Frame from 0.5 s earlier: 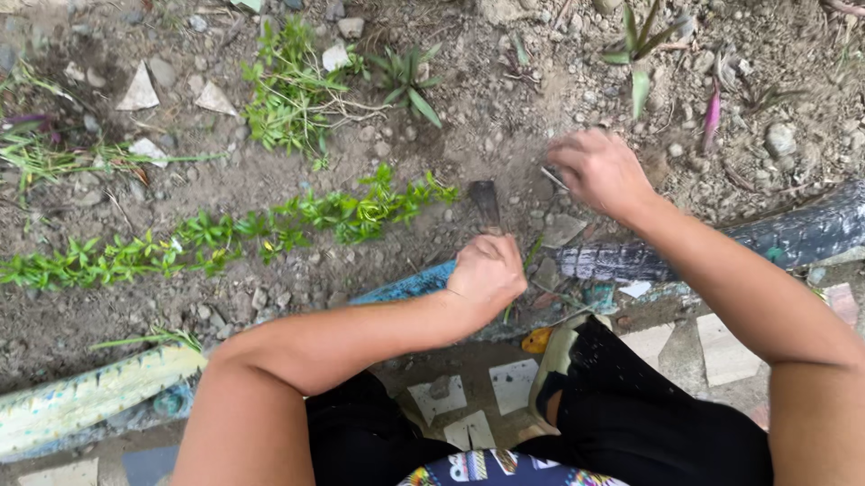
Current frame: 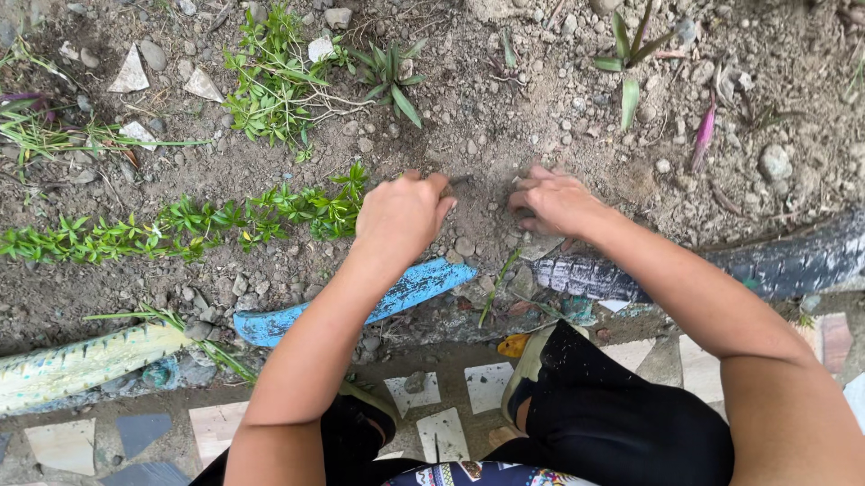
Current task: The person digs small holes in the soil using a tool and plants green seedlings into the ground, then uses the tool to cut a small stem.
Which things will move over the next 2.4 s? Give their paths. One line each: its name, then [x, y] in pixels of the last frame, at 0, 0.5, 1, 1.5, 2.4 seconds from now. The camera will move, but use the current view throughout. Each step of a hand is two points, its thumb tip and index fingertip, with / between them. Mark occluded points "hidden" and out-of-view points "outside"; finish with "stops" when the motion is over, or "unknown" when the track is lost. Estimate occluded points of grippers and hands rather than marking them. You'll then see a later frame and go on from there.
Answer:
large knife with a wooden handle: [443, 184] [399, 134] [410, 144] [425, 100] [414, 91]
left hand: [451, 205]/[438, 192] [386, 161]/[381, 131] [395, 159]/[399, 129] [463, 60]/[449, 71] [422, 50]/[419, 50]
right hand: [527, 232]/[521, 208] [513, 206]/[510, 188] [503, 201]/[495, 178] [475, 205]/[468, 201] [495, 175]/[495, 173]

